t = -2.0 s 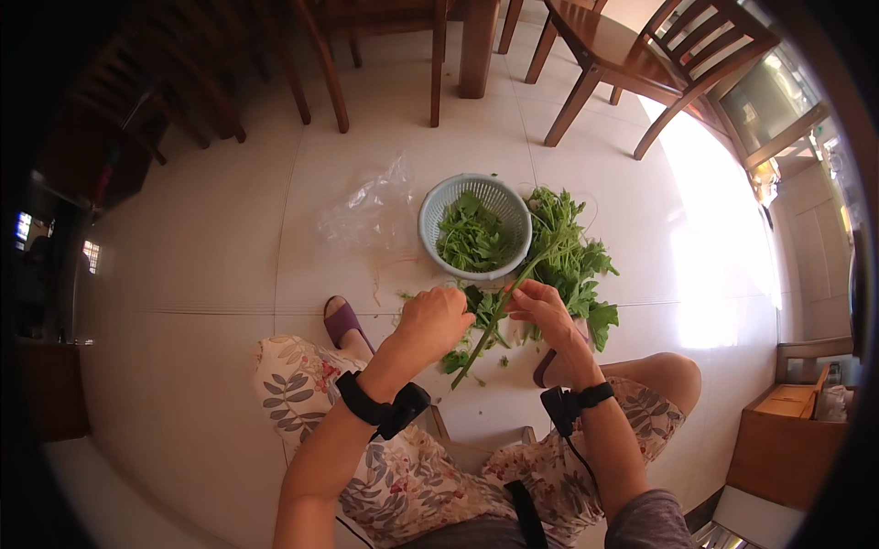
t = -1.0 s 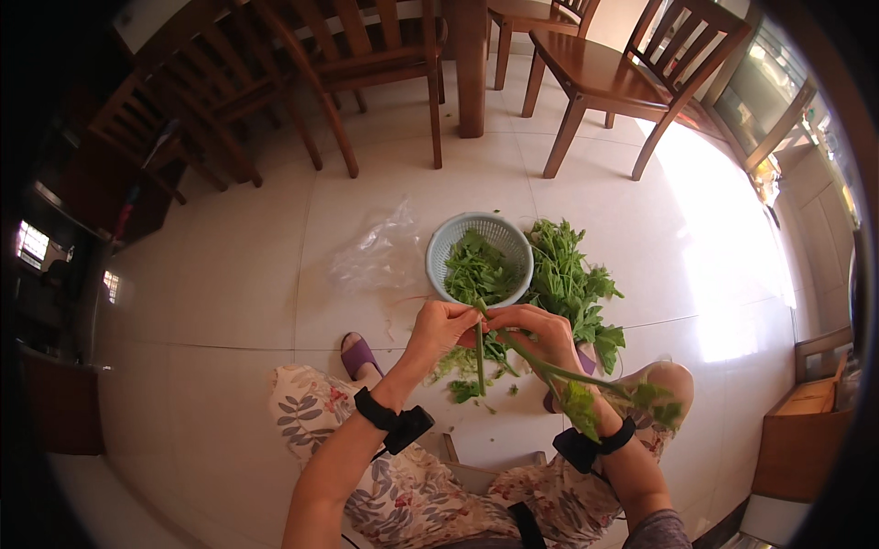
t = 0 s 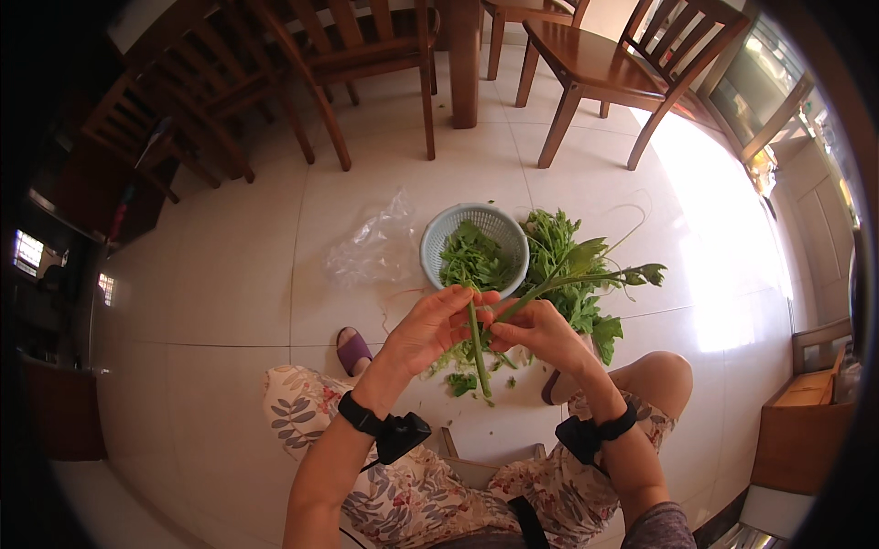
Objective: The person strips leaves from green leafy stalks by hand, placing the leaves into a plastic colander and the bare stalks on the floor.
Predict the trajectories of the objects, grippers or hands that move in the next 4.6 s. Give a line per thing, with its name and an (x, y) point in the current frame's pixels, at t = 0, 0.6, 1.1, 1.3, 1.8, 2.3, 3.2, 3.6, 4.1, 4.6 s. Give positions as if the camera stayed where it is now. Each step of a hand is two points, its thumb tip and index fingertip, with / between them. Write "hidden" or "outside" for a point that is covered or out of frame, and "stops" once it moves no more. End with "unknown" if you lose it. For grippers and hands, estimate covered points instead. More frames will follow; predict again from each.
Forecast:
leafy green stalk: (556, 285) (478, 322) (533, 307) (572, 297) (612, 283) (528, 285) (483, 320) (487, 302) stops
bare green stem piece: (478, 350) (347, 248) (263, 257) (236, 268) (269, 270) (457, 330) hidden hidden hidden hidden
left hand: (464, 289)/(479, 293) (304, 233)/(316, 227) (220, 264)/(229, 254) (200, 281)/(209, 270) (233, 268)/(242, 261) (462, 329)/(454, 325) (466, 309)/(462, 303) (476, 303)/(472, 299) (477, 307)/(474, 297) (474, 297)/(473, 294)
right hand: (495, 328)/(491, 327) (501, 381)/(508, 387) (544, 351)/(554, 357) (588, 338)/(590, 337) (614, 306)/(619, 308) (549, 317)/(556, 313) (509, 344)/(518, 336) (486, 332)/(493, 345) stops

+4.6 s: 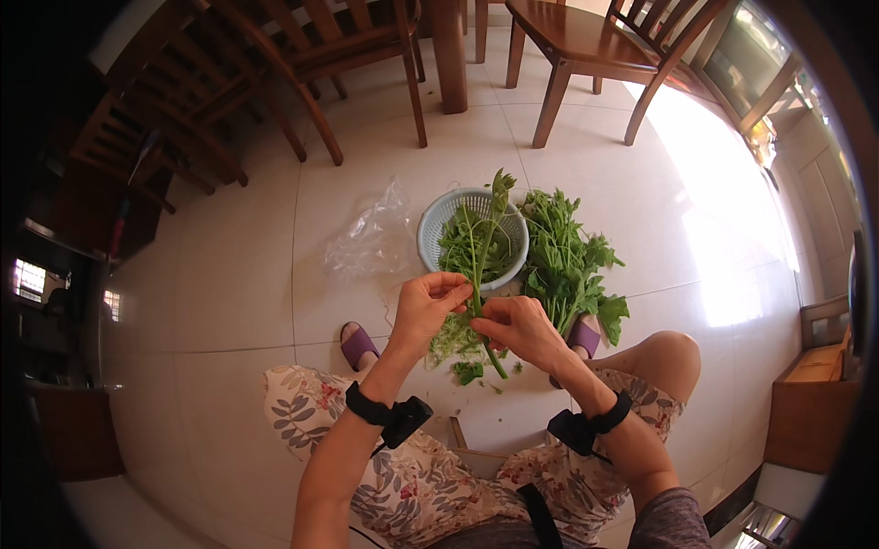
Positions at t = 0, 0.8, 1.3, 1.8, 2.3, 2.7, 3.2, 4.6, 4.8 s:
leafy green stalk: (478, 285) (511, 276) (516, 277) (527, 267) (521, 273) (504, 283) stops
left hand: (469, 285)/(468, 281) (423, 253)/(422, 245) (478, 295)/(478, 283) (481, 303)/(484, 290) (482, 310)/(484, 298) (461, 288)/(461, 277) (414, 261)/(412, 255) (463, 302)/(468, 298) (463, 301)/(468, 297)
right hand: (478, 324)/(490, 332) (508, 290)/(499, 294) (502, 281)/(488, 284) (506, 282)/(496, 287) (500, 290)/(490, 295) (487, 304)/(478, 309) (492, 300)/(477, 309) (488, 302)/(484, 304) (490, 299)/(485, 307)

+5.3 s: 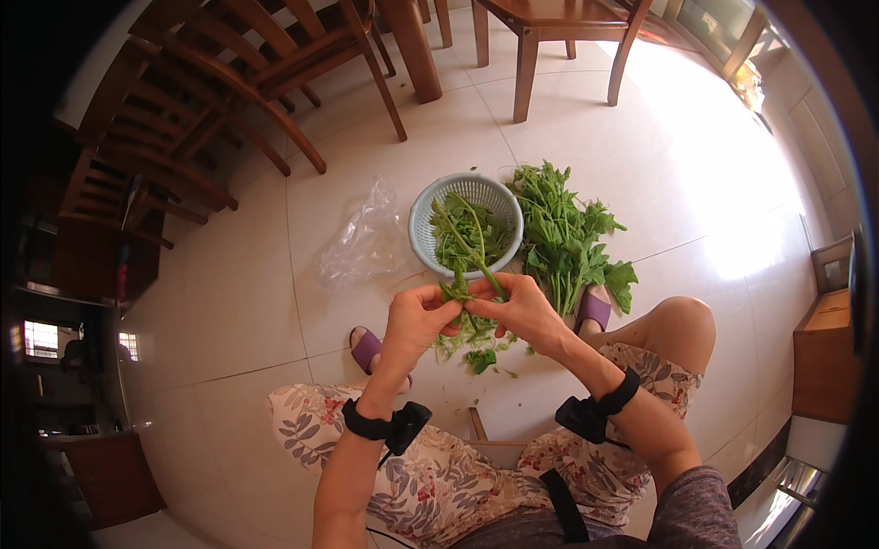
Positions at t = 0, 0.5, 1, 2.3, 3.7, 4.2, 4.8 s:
leafy green stalk: (490, 277) (493, 275) (501, 267) (504, 269) (495, 273) (497, 264) (497, 251)
left hand: (461, 300)/(461, 302) (461, 296)/(466, 298) (456, 285)/(461, 283) (432, 272)/(438, 274) (456, 284)/(459, 280) (437, 271)/(440, 272) (478, 246)/(476, 243)
right hand: (470, 303)/(473, 302) (475, 293)/(470, 295) (481, 283)/(476, 285) (483, 292)/(483, 294) (480, 291)/(474, 299) (490, 275)/(477, 287) (501, 266)/(482, 284)

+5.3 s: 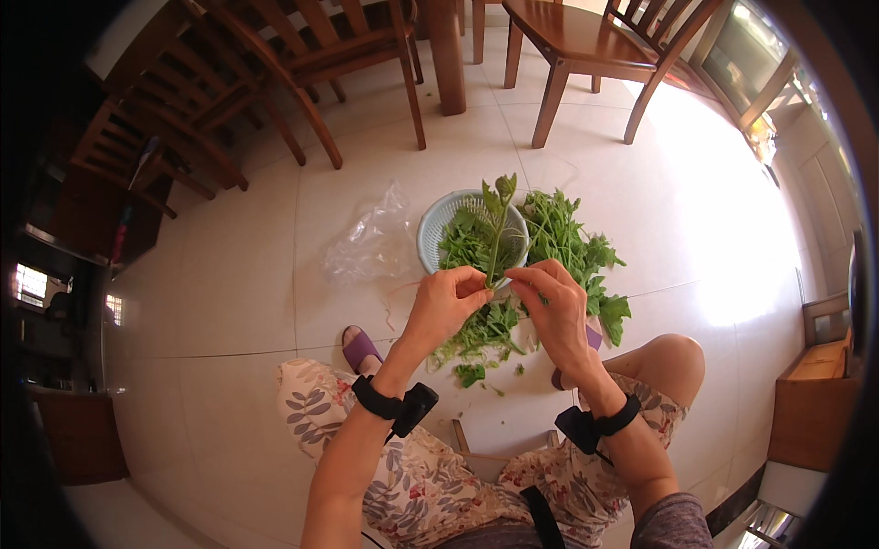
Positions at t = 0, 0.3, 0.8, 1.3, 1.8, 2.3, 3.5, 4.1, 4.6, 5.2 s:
leafy green stalk: (490, 274) (484, 274) (486, 275) (488, 277) (469, 273) (423, 267) (271, 254) (491, 286) (485, 296) (453, 286)
left hand: (488, 293)/(482, 284) (484, 296)/(480, 284) (489, 297)/(487, 289) (487, 302)/(484, 296) (470, 299)/(467, 293) (428, 287)/(426, 284) (293, 261)/(285, 255) (501, 316)/(500, 312) (504, 326)/(503, 325) (478, 294)/(480, 296)
right hand: (518, 287)/(517, 275) (505, 302)/(505, 295) (504, 290)/(499, 291) (528, 265)/(518, 272) (576, 239)/(560, 244) (622, 225)/(608, 227) (659, 224)/(651, 222) (507, 286)/(502, 293) (500, 296)/(499, 300) (499, 311)/(503, 303)

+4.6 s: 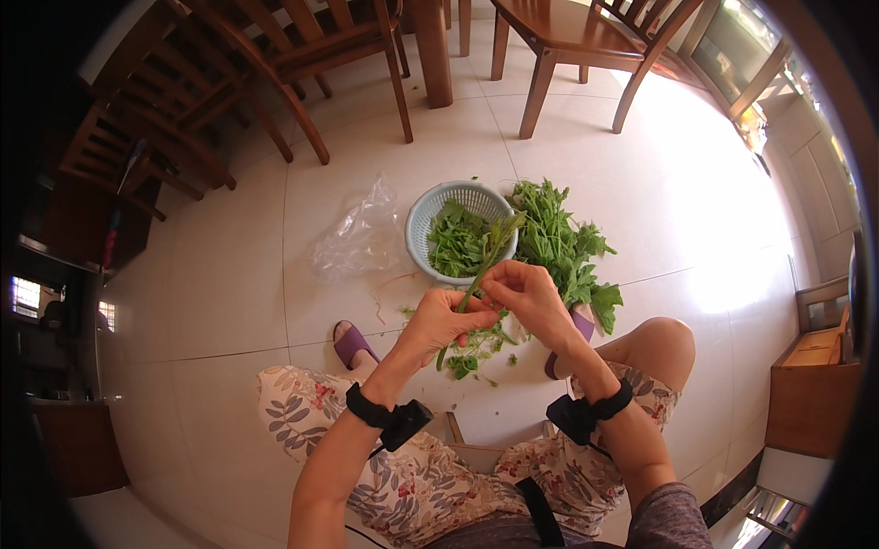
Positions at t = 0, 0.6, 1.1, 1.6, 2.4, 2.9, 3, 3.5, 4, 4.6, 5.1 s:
leafy green stalk: (474, 285) (441, 276) (443, 277) (443, 278) (380, 279) (402, 280) (402, 280) (405, 274) (419, 277) stops
left hand: (494, 315)/(493, 315) (466, 283)/(468, 286) (465, 285)/(468, 287) (470, 289)/(468, 291) (403, 277)/(402, 281) (419, 277)/(426, 280) (419, 276)/(427, 279) (427, 273)/(432, 275) (438, 277)/(444, 279) (451, 293)/(446, 291) (447, 293)/(444, 296)
right hand: (489, 285)/(488, 289) (488, 300)/(492, 293) (485, 299)/(488, 293) (485, 297)/(486, 294) (631, 196)/(623, 197) (510, 214)/(516, 201) (484, 245)/(487, 235) (453, 311)/(452, 302) (450, 312)/(450, 305) (468, 293)/(470, 295) (469, 291)/(468, 292)

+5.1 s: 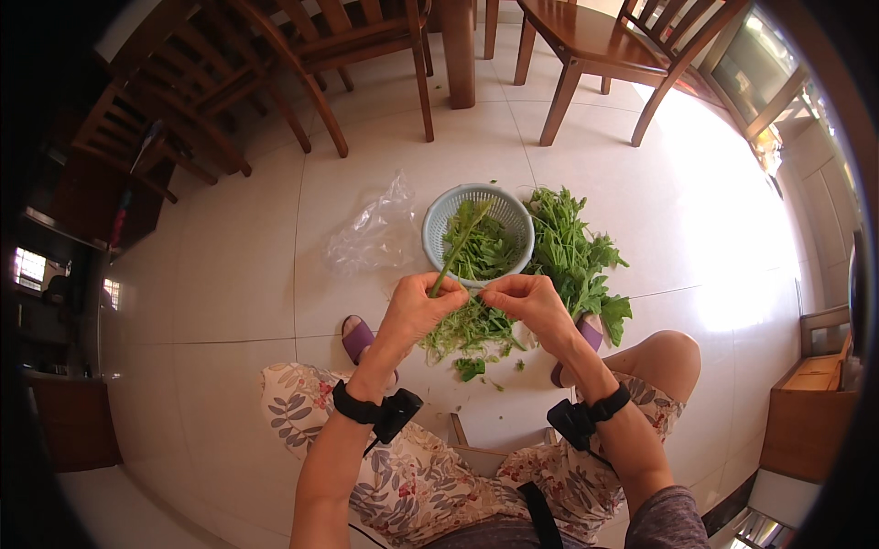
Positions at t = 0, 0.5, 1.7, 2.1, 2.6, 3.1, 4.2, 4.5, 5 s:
leafy green stalk: (441, 279) (447, 281) (446, 277) (486, 279) (477, 291) (474, 293) (471, 301) (455, 281) (368, 254)
left hand: (465, 295)/(462, 298) (472, 299)/(465, 300) (442, 262)/(464, 259) (451, 277)/(446, 269) (466, 298)/(463, 285) (467, 300)/(468, 289) (468, 278)/(468, 270) (418, 247)/(426, 249) (316, 233)/(323, 230)
right hand: (487, 294)/(485, 296) (500, 278)/(494, 284) (477, 306)/(486, 301) (492, 300)/(495, 303) (503, 312)/(505, 305) (499, 314)/(502, 305) (485, 318)/(492, 308) (492, 324)/(499, 315) (524, 314)/(528, 305)

